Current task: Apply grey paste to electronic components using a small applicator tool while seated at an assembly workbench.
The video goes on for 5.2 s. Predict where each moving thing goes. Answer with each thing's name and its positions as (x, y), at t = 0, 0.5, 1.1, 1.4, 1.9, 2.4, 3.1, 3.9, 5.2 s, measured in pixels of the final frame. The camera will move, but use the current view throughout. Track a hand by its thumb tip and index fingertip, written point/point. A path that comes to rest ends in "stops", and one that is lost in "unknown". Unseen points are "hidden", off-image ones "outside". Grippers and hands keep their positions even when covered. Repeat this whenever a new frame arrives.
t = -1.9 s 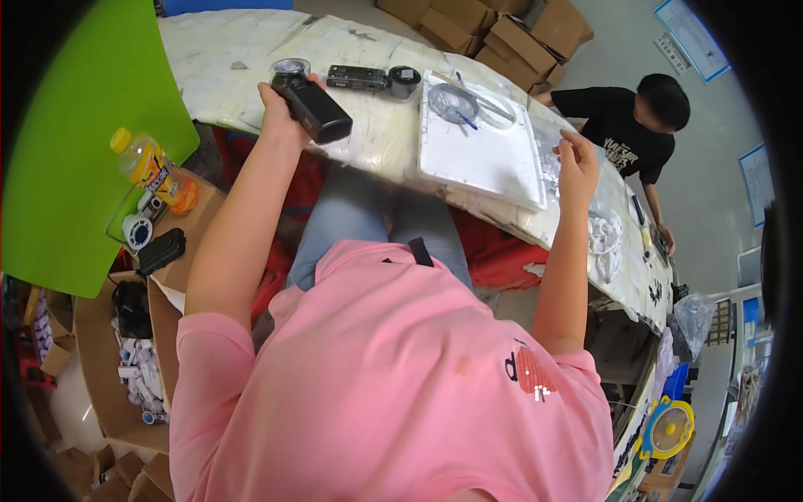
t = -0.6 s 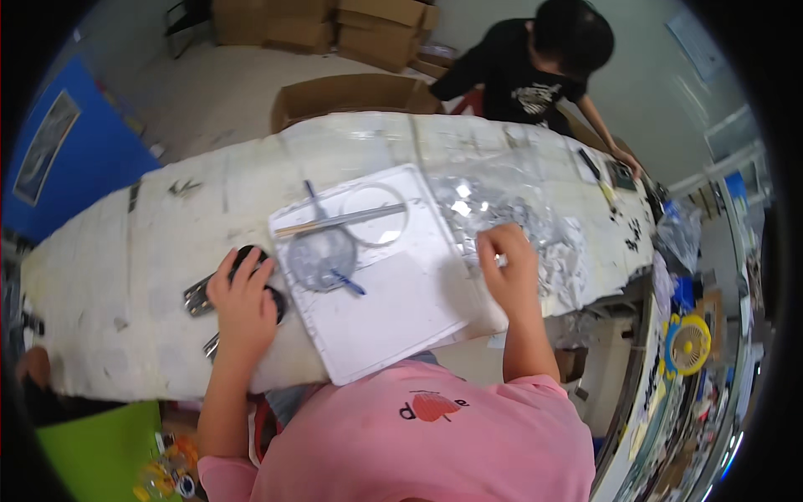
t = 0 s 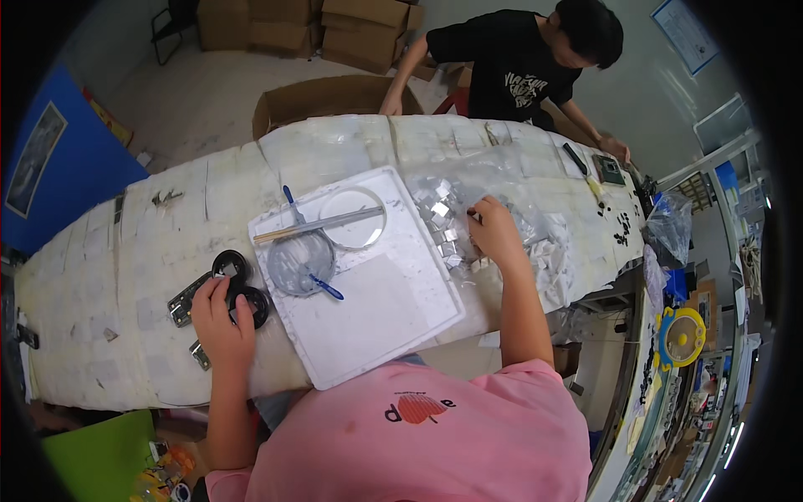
black handheld device with round head: (201, 290) (201, 290) (201, 290) (201, 290) (201, 290) (201, 290) (201, 290) (218, 281) (224, 288)
small blue-handled applicator: (325, 286) (325, 286) (325, 286) (325, 286) (325, 286) (325, 286) (325, 286) (325, 286) (329, 306)
left hand: (239, 299)/(224, 278) (239, 300)/(221, 273) (237, 308)/(233, 276) (239, 311)/(237, 280) (239, 312)/(237, 282) (241, 312)/(236, 283) (241, 304)/(229, 281) (228, 284)/(217, 272) (231, 291)/(223, 281)
right hand: (467, 218)/(468, 209) (470, 210)/(471, 203) (262, 295)/(258, 290) (263, 298)/(261, 296) (273, 315)/(266, 309) (279, 308)/(272, 304) (240, 262)/(239, 258) (351, 299)/(349, 271) (366, 317)/(363, 309)

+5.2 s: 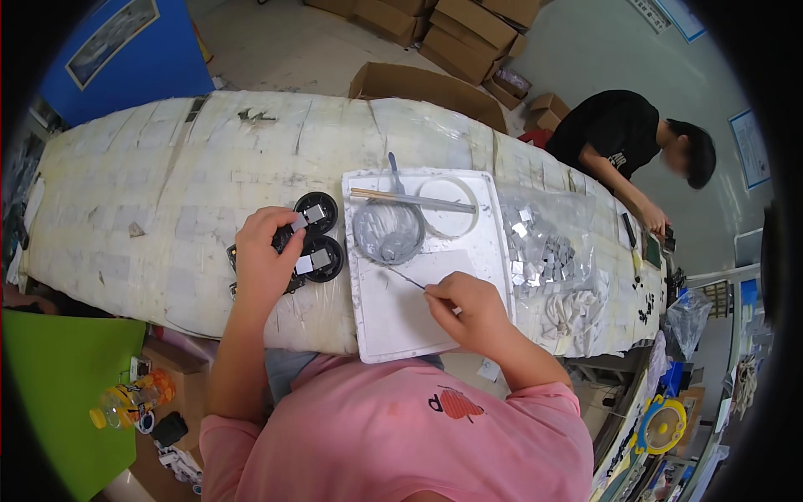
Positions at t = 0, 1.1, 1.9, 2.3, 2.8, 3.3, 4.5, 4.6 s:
black handheld device with round head: (295, 226) (290, 231) (289, 228) (314, 214) (304, 220) (280, 233) stops
small blue-handled applicator: (409, 280) (318, 234) (347, 223) (406, 223) (404, 259) (410, 252) (327, 283) (330, 285)
left hand: (296, 232)/(293, 219) (294, 239)/(274, 213) (297, 232)/(282, 212) (311, 220)/(315, 211) (317, 236)/(316, 213) (304, 278)/(300, 256) (307, 279)/(291, 263) (307, 278)/(291, 263)
right hand: (430, 303)/(431, 294) (351, 258)/(340, 247) (380, 251)/(368, 238) (424, 243)/(427, 233) (421, 279)/(416, 266) (420, 255)/(417, 251) (358, 305)/(343, 295) (364, 311)/(345, 295)

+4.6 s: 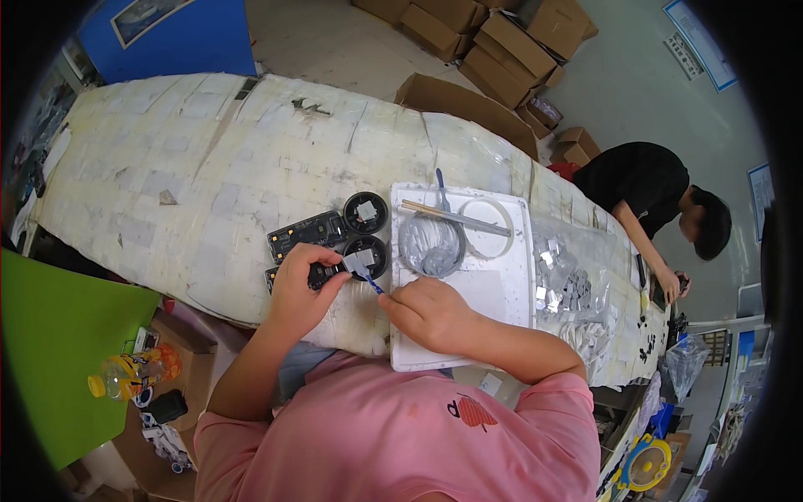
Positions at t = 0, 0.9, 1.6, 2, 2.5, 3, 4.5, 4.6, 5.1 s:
black handheld device with round head: (334, 270) (361, 260) (346, 262) stops
black handheld device with round head: (326, 228) (326, 228) (326, 228) (326, 228) (326, 228) (326, 228) (356, 216) stops
small blue-handled applicator: (374, 285) (415, 271) (382, 273) (398, 260) (380, 227) (387, 224) (444, 244) stops
left hand: (344, 275)/(332, 258) (363, 267)/(368, 258) (361, 284)/(353, 238) (361, 283)/(348, 232) (363, 284)/(347, 232) (362, 283)/(348, 234) (361, 216)/(357, 204) (360, 217)/(357, 204) (365, 216)/(358, 196)
right hand: (398, 315)/(383, 297) (431, 292)/(429, 280) (406, 303)/(395, 285) (420, 292)/(409, 273) (406, 262)/(389, 237) (409, 259)/(396, 236) (460, 267)/(457, 253) unknown

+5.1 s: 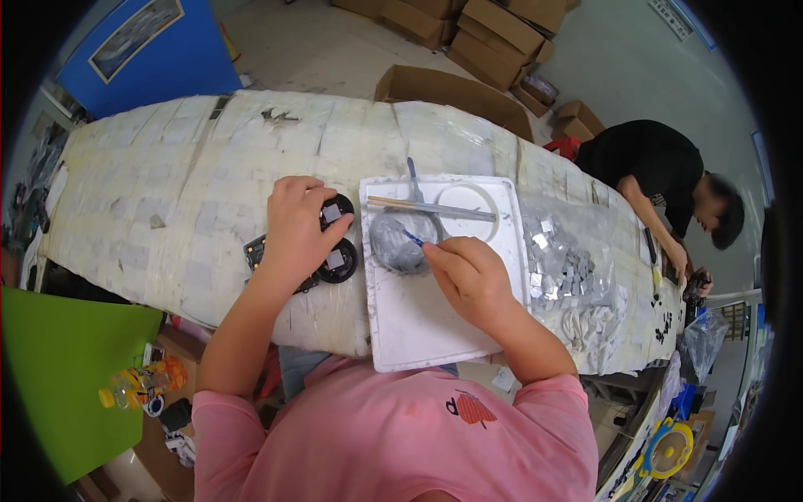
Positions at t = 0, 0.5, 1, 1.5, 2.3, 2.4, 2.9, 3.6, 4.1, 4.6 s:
black handheld device with round head: (324, 267) (314, 265) (319, 265) (320, 264) (146, 183) (149, 184) (146, 206) stops
black handheld device with round head: (326, 220) (309, 228) (313, 228) (313, 227) (136, 173) (137, 171) (131, 191) stops
small blue-handled applicator: (415, 240) (379, 269) (360, 270) (373, 264) (464, 246) (454, 243) (426, 231) (432, 234) (427, 238) (436, 228)
left hand: (339, 217)/(330, 198) (323, 292)/(300, 222) (326, 287)/(301, 220) (324, 286)/(299, 220) (155, 184)/(118, 181) (165, 181)/(131, 173) (267, 188)/(249, 172) (270, 196)/(264, 186) (271, 199)/(268, 191) (334, 243)/(343, 227)
right hand: (435, 262)/(429, 248) (407, 288)/(397, 275) (389, 298)/(372, 279) (398, 294)/(387, 276) (481, 265)/(479, 255) (469, 257)/(466, 249) (439, 243)/(433, 232) (444, 251)/(441, 240) (438, 261)/(436, 247) (442, 247)/(441, 234)

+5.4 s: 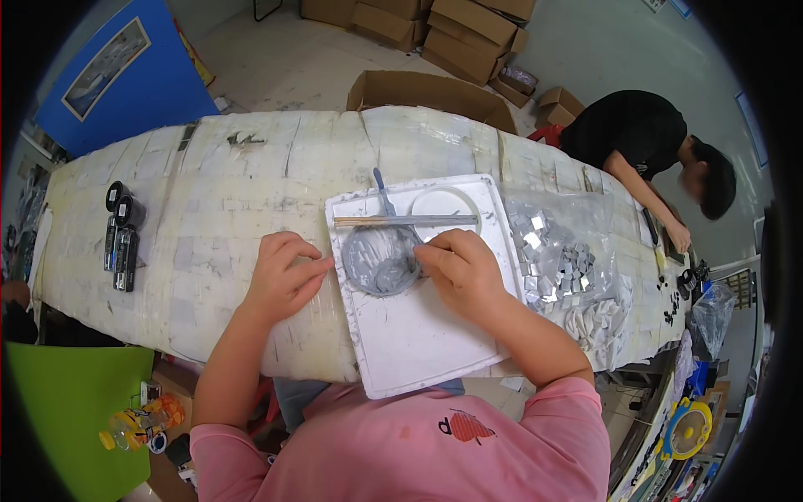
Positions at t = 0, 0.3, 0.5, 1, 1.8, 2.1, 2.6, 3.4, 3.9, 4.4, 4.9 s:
small blue-handled applicator: (415, 247) (411, 253) (404, 260) (410, 255) (415, 253) (417, 221) (392, 217) hidden hidden (412, 211) (409, 205)
left hand: (317, 272)/(328, 262) (318, 270)/(331, 256) (317, 268)/(332, 255) (319, 267)/(332, 257) (332, 268)/(338, 256) (339, 264)/(344, 254) (345, 266)/(348, 253) stops
right hand: (427, 261)/(418, 251) (425, 264)/(416, 253) (425, 268)/(413, 258) (429, 272)/(415, 257) (435, 265)/(417, 253) (437, 236)/(427, 223) (401, 217)/(400, 213) (393, 212)/(402, 209) (392, 209)/(400, 205) (409, 218)/(417, 213) (401, 217)/(409, 207)

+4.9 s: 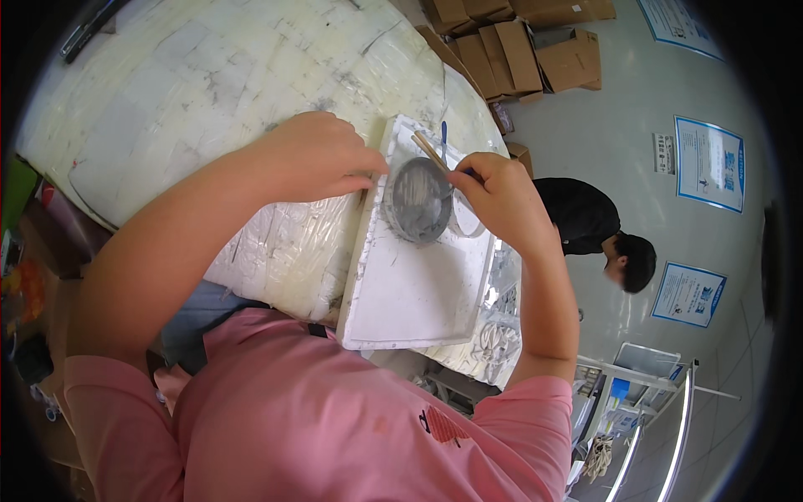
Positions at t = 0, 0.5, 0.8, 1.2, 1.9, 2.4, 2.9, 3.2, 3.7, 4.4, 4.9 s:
small blue-handled applicator: (467, 174) (455, 219) (455, 218) (457, 213) (453, 219) (452, 216) (450, 221) (446, 226) (438, 229) (444, 231) (453, 244)
left hand: (364, 184)/(374, 172) (364, 182)/(374, 172) (363, 182)/(373, 172) (365, 182)/(375, 172) (363, 181)/(373, 174) (362, 180)/(372, 173) (360, 178)/(371, 172) (355, 176)/(369, 170) (349, 173)/(362, 167) (344, 168)/(360, 163) (344, 168)/(362, 164)
right hand: (454, 178)/(460, 175) (467, 205)/(466, 202) (467, 208)/(466, 203) (466, 204)/(464, 202) (462, 207)/(462, 207) (459, 209)/(461, 211) (456, 215)/(455, 213) (452, 216)/(454, 216) (447, 221)/(449, 219) (455, 219)/(450, 223) (471, 239)/(464, 240)

